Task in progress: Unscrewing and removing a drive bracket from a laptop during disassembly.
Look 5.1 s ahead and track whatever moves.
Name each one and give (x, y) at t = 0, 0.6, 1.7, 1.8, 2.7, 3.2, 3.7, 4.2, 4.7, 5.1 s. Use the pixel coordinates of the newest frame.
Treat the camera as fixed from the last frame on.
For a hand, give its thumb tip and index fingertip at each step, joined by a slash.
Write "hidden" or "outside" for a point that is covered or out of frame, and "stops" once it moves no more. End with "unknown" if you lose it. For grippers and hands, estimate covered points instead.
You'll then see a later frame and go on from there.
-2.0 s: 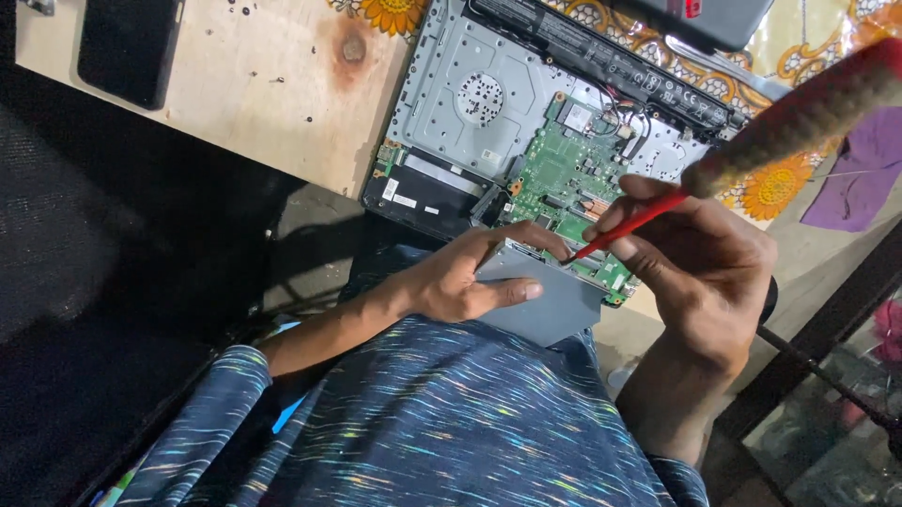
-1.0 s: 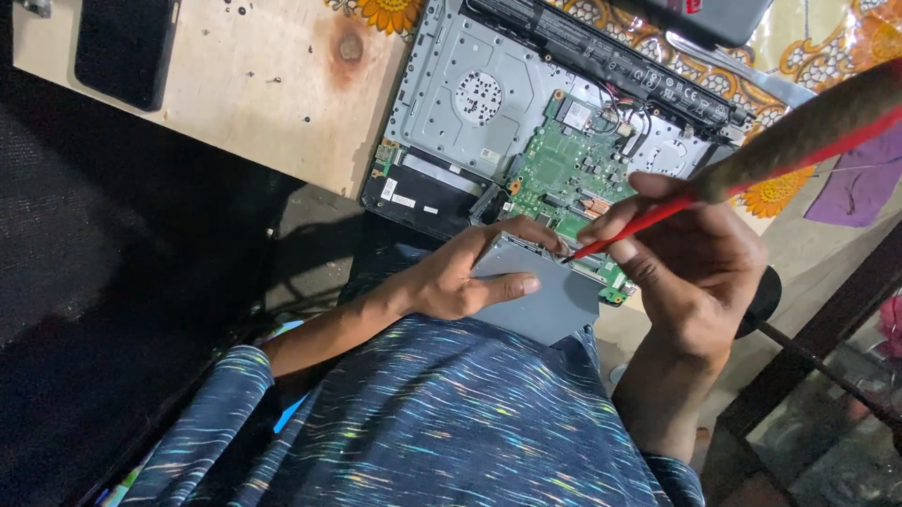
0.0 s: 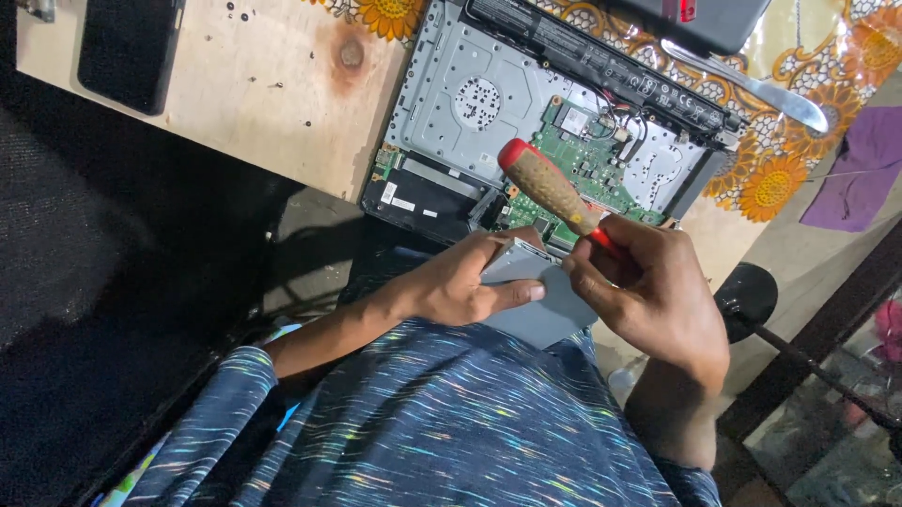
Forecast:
red-handled screwdriver: (568, 206) (567, 196) (564, 194) (562, 192) (560, 186) (559, 182) (553, 178) (557, 139) (591, 127) (626, 133)
flat grey metal optical drive: (538, 296) (537, 293) (536, 290) (536, 289) (530, 283) (529, 282) (524, 280) (523, 253) (517, 244) (491, 245)
left hand: (534, 288)/(547, 259) (541, 287)/(549, 255) (545, 290)/(548, 255) (545, 290)/(546, 254) (545, 291)/(543, 255) (546, 289)/(542, 251) (549, 261)/(541, 232) (566, 224)/(548, 207) (546, 220)/(546, 194) (526, 228)/(516, 207)
right hand: (579, 261)/(592, 286) (572, 257)/(577, 269) (570, 250)/(574, 261) (571, 251)/(567, 262) (568, 237)/(571, 253) (561, 242)/(569, 250) (563, 230)/(569, 242) (561, 192)/(564, 206) (581, 173)/(575, 190) (604, 172)/(591, 178)

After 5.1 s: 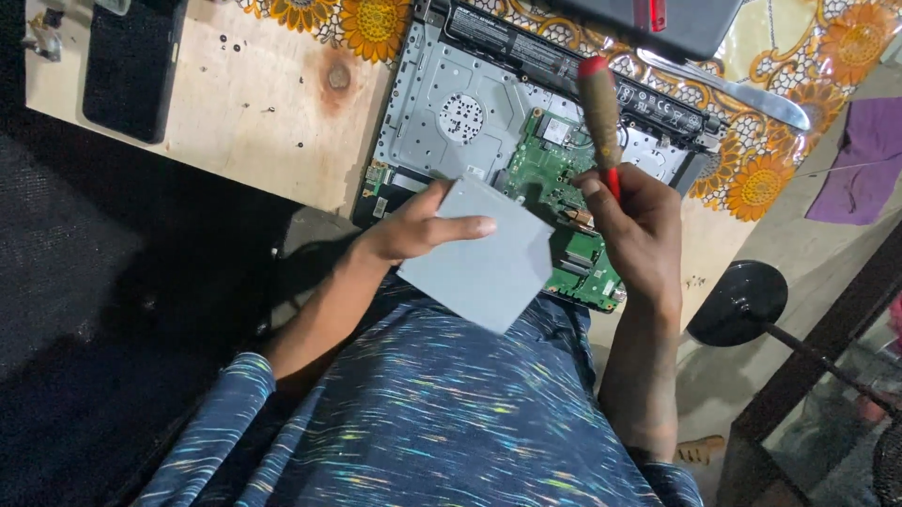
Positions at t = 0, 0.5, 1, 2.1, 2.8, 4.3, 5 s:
red-handled screwdriver: (605, 141) (741, 154) (767, 225) (735, 240) (713, 221) (610, 260) (678, 199)
flat grey metal optical drive: (479, 253) (461, 247) (522, 313) (520, 320) (514, 321) (523, 322) (525, 323)
left hand: (511, 237)/(503, 216) (455, 227)/(483, 198) (511, 309)/(547, 280) (517, 316)/(559, 290) (513, 313)/(549, 287) (515, 316)/(561, 294) (522, 319)/(575, 283)
right hand: (585, 179)/(574, 185) (706, 196)/(690, 175) (702, 250)/(707, 238) (619, 276)/(633, 251) (620, 273)/(603, 255) (572, 313)/(575, 304) (669, 254)/(639, 247)

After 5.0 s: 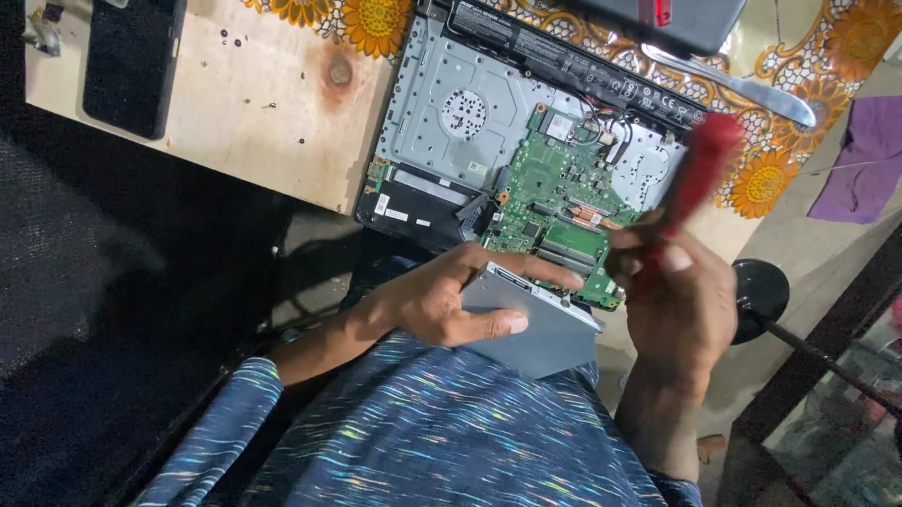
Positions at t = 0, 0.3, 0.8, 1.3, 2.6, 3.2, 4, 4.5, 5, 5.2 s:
red-handled screwdriver: (684, 197) (776, 269) (754, 253) (733, 220) (719, 194) (739, 202) (716, 174) (682, 133) (685, 128) (671, 138)
flat grey metal optical drive: (528, 321) (531, 322) (531, 323) (530, 324) (527, 320) (525, 318) (510, 298) (486, 269) (478, 267) (478, 266)
left hand: (525, 318)/(579, 281) (523, 320)/(563, 289) (523, 316)/(562, 295) (526, 319)/(560, 296) (521, 317)/(556, 289) (524, 318)/(563, 286) (511, 286)/(543, 256) (484, 248)/(518, 205) (473, 243)/(506, 201) (478, 246)/(509, 202)
right hand: (674, 253)/(643, 246) (740, 291)/(734, 259) (698, 272)/(685, 250) (662, 272)/(649, 233) (596, 273)/(625, 213) (610, 270)/(638, 196) (616, 222)/(644, 174) (592, 158)/(618, 138) (586, 150)/(613, 135) (593, 192)/(617, 188)

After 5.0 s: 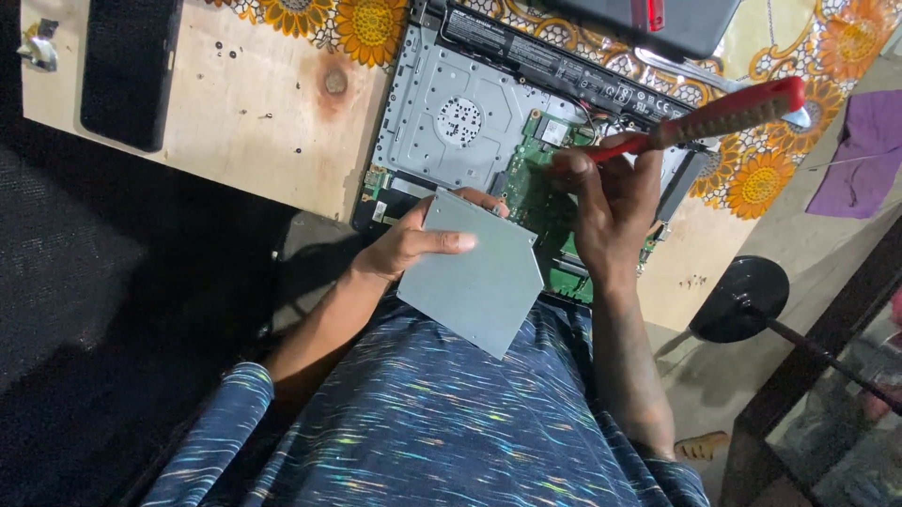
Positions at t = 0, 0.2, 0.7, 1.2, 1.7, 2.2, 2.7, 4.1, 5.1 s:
red-handled screwdriver: (676, 131) (662, 141) (572, 158) (581, 154) (591, 139) (623, 126) (589, 108) (677, 251) (653, 252)
flat grey metal optical drive: (474, 273) (473, 272) (478, 282) (479, 284) (477, 283) (472, 277) (441, 260) (465, 250) (512, 225)
left hand: (468, 249)/(500, 206) (473, 252)/(504, 207) (486, 264)/(513, 232) (499, 263)/(488, 259) (493, 258)/(481, 260) (491, 254)/(478, 252) (436, 224)/(467, 168) (426, 203)/(475, 165) (415, 175)/(507, 120)
right hand: (578, 154)/(605, 139) (587, 195)/(610, 192) (504, 223)/(542, 220) (512, 224)/(544, 224) (511, 224)/(551, 213) (541, 198)/(580, 193) (556, 160)/(575, 161) (589, 264)/(595, 271) (550, 280)/(599, 230)

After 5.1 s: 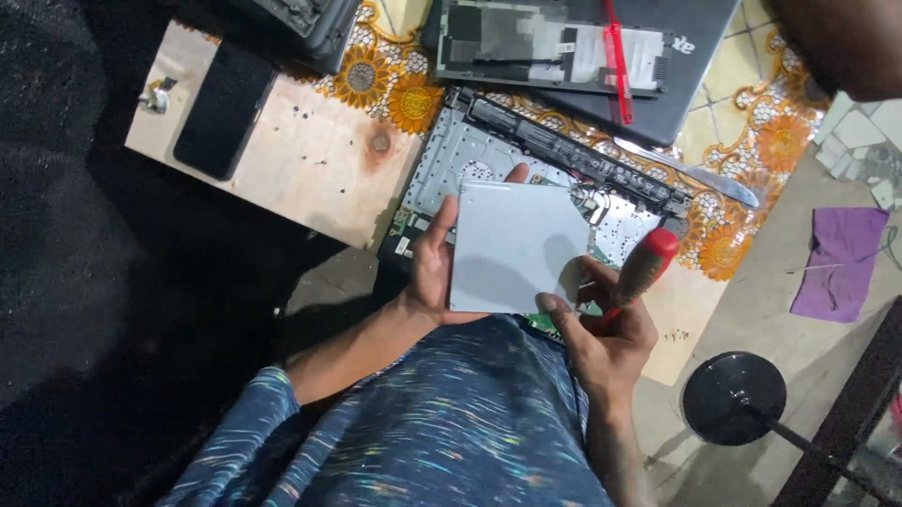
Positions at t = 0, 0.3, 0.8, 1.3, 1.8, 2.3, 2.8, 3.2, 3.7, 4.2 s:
red-handled screwdriver: (634, 279) (617, 285) (577, 276) (644, 267) (719, 320) (714, 322) (724, 338) (727, 341) (675, 305) (633, 309)
flat grey metal optical drive: (519, 249) (516, 260) (518, 264) (512, 252) (504, 245) (513, 257) (518, 324) (524, 337) (521, 319) (511, 310)
left hand: (445, 199)/(518, 167) (454, 204)/(529, 185) (473, 200)/(544, 193) (461, 217)/(512, 192) (457, 231)/(499, 194) (470, 251)/(521, 194) (485, 334)/(524, 303) (496, 346)/(541, 326) (496, 317)/(555, 311) (503, 319)/(533, 285)
right hand: (549, 302)/(589, 261) (526, 336)/(593, 257) (515, 335)/(573, 258) (605, 302)/(598, 269) (690, 333)/(693, 312) (683, 333)/(674, 305) (698, 348)/(689, 315) (702, 349)/(694, 315) (579, 332)/(603, 292) (542, 338)/(554, 320)

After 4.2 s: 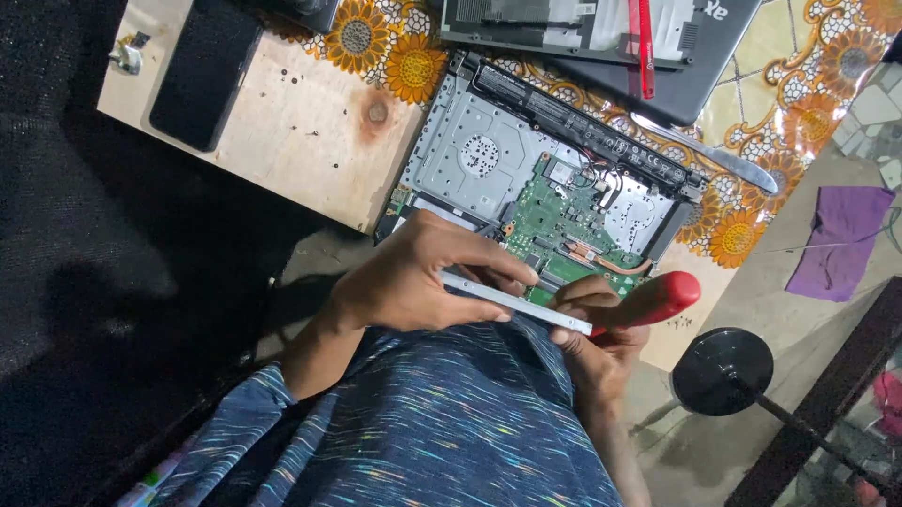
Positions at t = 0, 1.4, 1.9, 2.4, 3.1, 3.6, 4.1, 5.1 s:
red-handled screwdriver: (643, 304) (756, 302) (754, 284) (747, 329) (729, 324) (723, 306) (715, 293) (720, 272)
flat grey metal optical drive: (514, 304) (523, 344) (539, 354) (550, 374) (550, 374) (547, 370) (544, 366) (547, 362)
left hand: (506, 316)/(541, 284) (525, 323)/(530, 303) (537, 337)/(545, 305) (534, 365)/(539, 322) (533, 366)/(542, 330) (535, 360)/(540, 326) (537, 352)/(540, 325) (544, 345)/(554, 318)
right hand: (545, 331)/(558, 312) (725, 320)/(722, 269) (717, 290)/(875, 302) (703, 316)/(889, 366) (668, 310)/(875, 346) (636, 321)/(860, 296) (643, 313)/(816, 257) (617, 313)/(669, 223)

